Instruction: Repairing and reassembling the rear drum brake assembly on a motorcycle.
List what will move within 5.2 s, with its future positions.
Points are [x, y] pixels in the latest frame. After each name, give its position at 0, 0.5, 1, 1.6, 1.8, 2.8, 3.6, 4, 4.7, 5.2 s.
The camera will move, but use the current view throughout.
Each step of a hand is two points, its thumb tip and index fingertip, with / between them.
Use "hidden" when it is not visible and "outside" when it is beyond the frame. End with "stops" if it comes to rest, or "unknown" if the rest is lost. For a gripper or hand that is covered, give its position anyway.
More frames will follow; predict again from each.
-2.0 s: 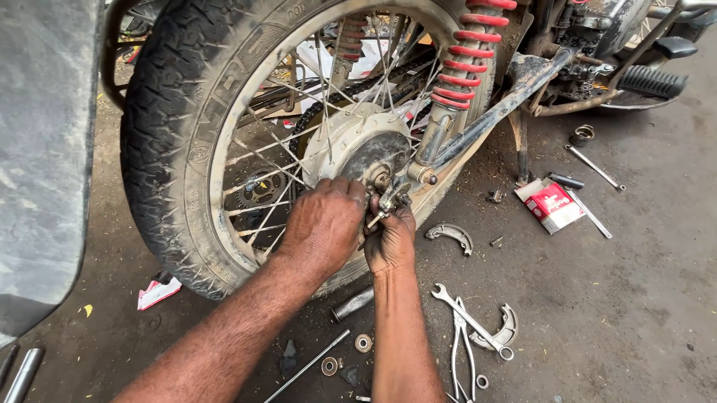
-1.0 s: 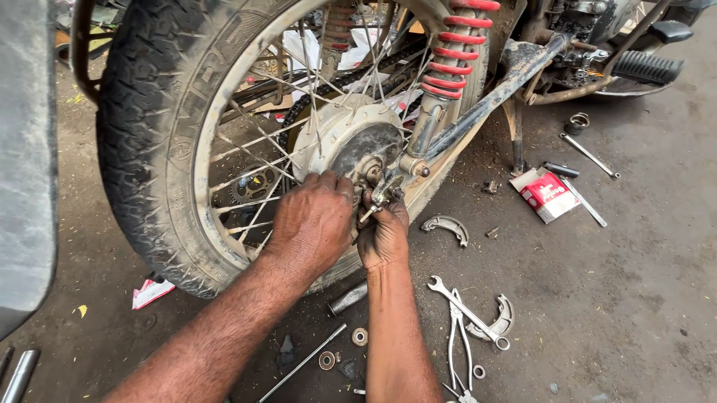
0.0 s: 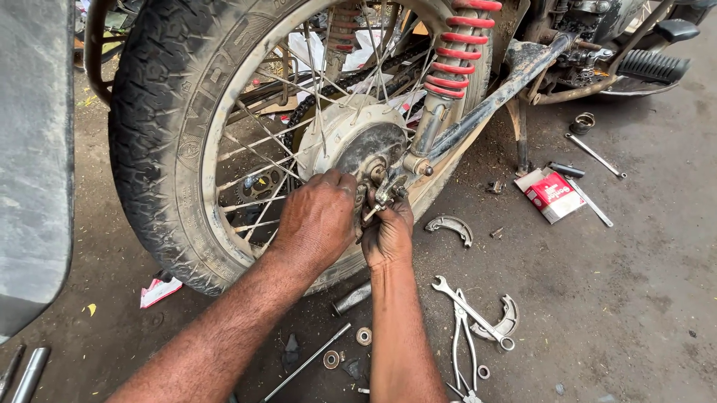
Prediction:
T-handle socket wrench with teal grip: [300, 367] [300, 367] [300, 367] [300, 367] [300, 367] [300, 367] [300, 367] [300, 367] [284, 375] [217, 375]
red-handled nose pliers: [470, 397] [470, 397] [470, 397] [470, 397] [470, 397] [470, 397] [470, 397] [492, 397] [458, 299] [389, 195]
left hand: [343, 208]/[341, 192] [342, 207]/[342, 193] [343, 206]/[344, 193] [360, 198]/[370, 190] [356, 199]/[363, 189] [346, 200]/[364, 180] outside outside [240, 387]/[234, 387] [176, 392]/[178, 384]
right hand: [373, 195]/[383, 180] [373, 196]/[382, 182] [372, 193]/[380, 180] [391, 208]/[404, 192] [396, 204]/[392, 194] [401, 193]/[394, 193] [519, 374]/[510, 359] [539, 400]/[518, 382] [529, 302]/[502, 297] [499, 186]/[452, 149]

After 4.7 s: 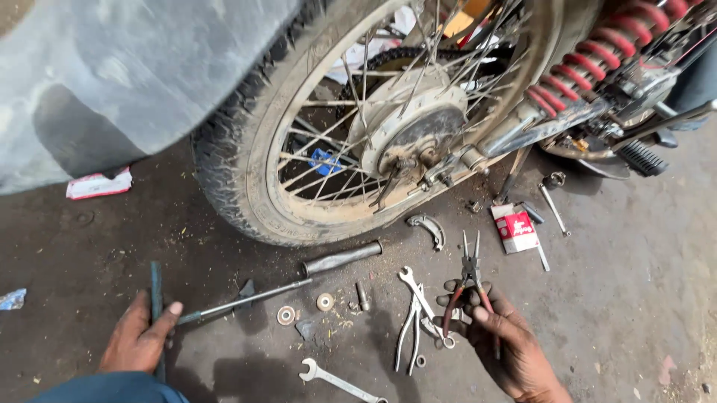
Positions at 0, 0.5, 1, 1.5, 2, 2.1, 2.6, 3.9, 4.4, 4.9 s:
T-handle socket wrench with teal grip: [230, 306] [171, 285] [232, 222] [279, 192] [267, 194] [266, 194] [278, 196] [260, 181] [252, 192] [251, 201]
red-handled nose pliers: [470, 278] [495, 170] [467, 157] [487, 162] [501, 168] [500, 166] [497, 166] [505, 164] [497, 163] [500, 163]
left hand: [172, 305]/[160, 304] [105, 292]/[107, 284] [150, 227]/[162, 225] [178, 200]/[194, 201] [150, 201]/[167, 205] [149, 202]/[170, 204] [166, 203]/[196, 190] [111, 196]/[118, 169] [126, 227]/[118, 179] [134, 237]/[139, 193]
right hand: [485, 300]/[460, 291] [517, 198]/[492, 153] [491, 176]/[479, 158] [500, 177]/[485, 160] [499, 182]/[484, 157] [499, 182]/[483, 157] [497, 181]/[480, 153] [492, 181]/[485, 162] [489, 178]/[479, 160] [491, 180]/[480, 162]

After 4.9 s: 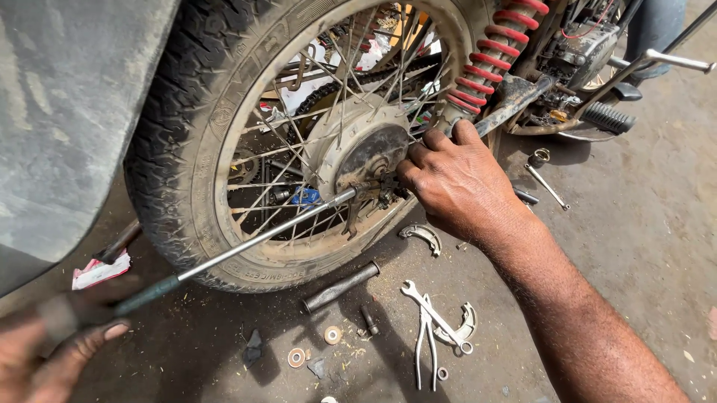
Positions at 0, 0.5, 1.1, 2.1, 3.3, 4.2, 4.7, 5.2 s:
T-handle socket wrench with teal grip: [207, 264] [215, 254] [214, 253] [205, 273] [218, 256] [214, 256] [213, 261] [221, 273]
left hand: [110, 324]/[111, 279] [98, 305]/[100, 273] [88, 309]/[107, 277] [112, 329]/[120, 285] [94, 321]/[103, 279] [97, 317]/[96, 271] [118, 317]/[114, 283] [175, 300]/[193, 285]

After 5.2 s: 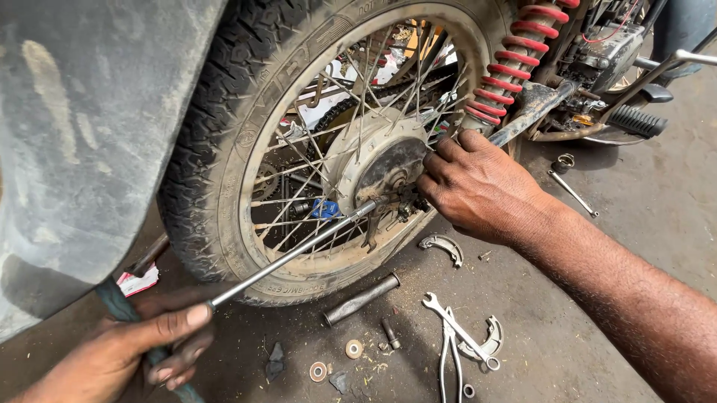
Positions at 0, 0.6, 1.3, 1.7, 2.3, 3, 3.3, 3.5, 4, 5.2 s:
T-handle socket wrench with teal grip: hidden [278, 236] [288, 242] [295, 210] [178, 320] outside outside outside stops
red-handled nose pliers: [413, 193] [408, 197] [412, 198] [410, 197] [420, 203] outside outside stops
left hand: [197, 314]/[214, 298] [196, 335]/[193, 309] [206, 352]/[212, 316] [199, 341]/[203, 308] [210, 351]/[239, 284] outside outside [186, 382]/[171, 362] [359, 287]/[346, 264] [389, 254]/[377, 244]
right hand: [442, 192]/[439, 179] [440, 200]/[430, 182] [445, 200]/[427, 177] [446, 198]/[429, 177] [445, 204]/[429, 184] outside/[432, 400] [402, 369]/[409, 352] [408, 315]/[414, 303] [421, 283]/[415, 270] [404, 230]/[404, 223]

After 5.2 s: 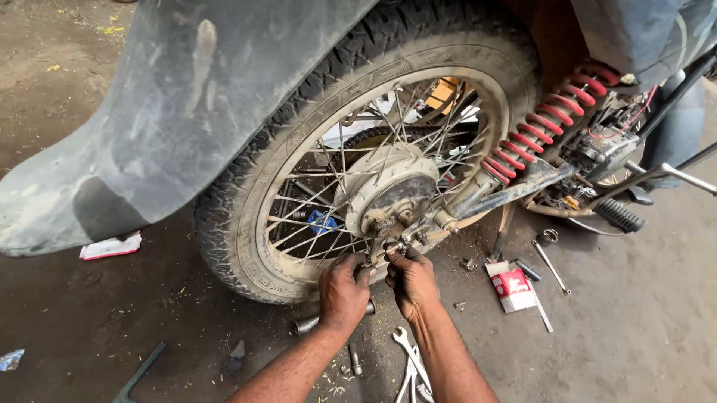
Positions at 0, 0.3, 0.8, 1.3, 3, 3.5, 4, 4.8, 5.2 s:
silver slip-joint pliers: [410, 377] [410, 377] [410, 377] [399, 371] [409, 377] [406, 380] [416, 346] [426, 282] [417, 279]
thin brake rod with spring: [383, 262] [376, 274] [361, 269] [368, 260] [350, 258] [369, 266] [408, 256] [405, 270] [401, 270]
left hand: [370, 273]/[362, 261] [357, 285]/[343, 269] [345, 289]/[342, 298] [346, 259]/[355, 248] [354, 266]/[352, 260] [353, 292]/[342, 286] [412, 342]/[386, 325] [426, 275]/[415, 281] [425, 274]/[423, 278]
right hand: [390, 253]/[391, 248] [391, 275]/[389, 273] [382, 373]/[384, 365] outside/[390, 396] [404, 402]/[419, 393] outside/[410, 401] [428, 366]/[428, 372] [447, 330]/[447, 292] [435, 322]/[442, 297]

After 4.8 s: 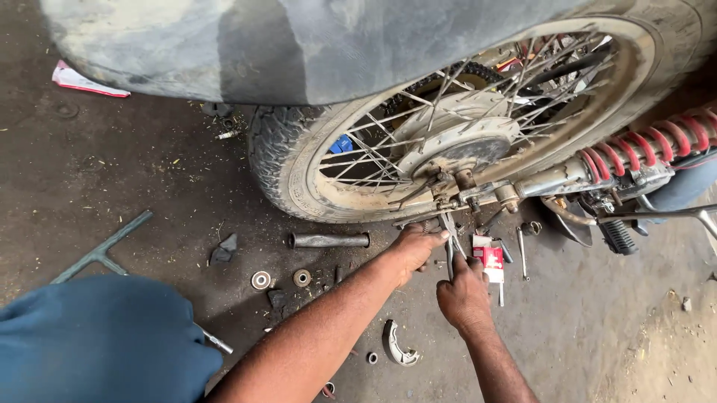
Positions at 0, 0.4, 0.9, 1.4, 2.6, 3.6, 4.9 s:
silver slip-joint pliers: [453, 242] [452, 238] [449, 238] [412, 275] [444, 328] stops
thin brake rod with spring: [423, 219] [420, 219] [418, 217] [410, 215] [398, 241] [414, 241] [412, 224]
left hand: [448, 234]/[428, 233] [450, 232]/[440, 234] [436, 235]/[430, 236] [385, 231]/[384, 231] [388, 258]/[394, 251] [401, 244]/[405, 239] [336, 296]/[342, 285]
right hand: [447, 288]/[458, 254] [445, 280]/[458, 259] [458, 277]/[457, 266] [408, 292]/[412, 293] [425, 227]/[423, 226] [441, 222]/[436, 228] [435, 218]/[424, 218]

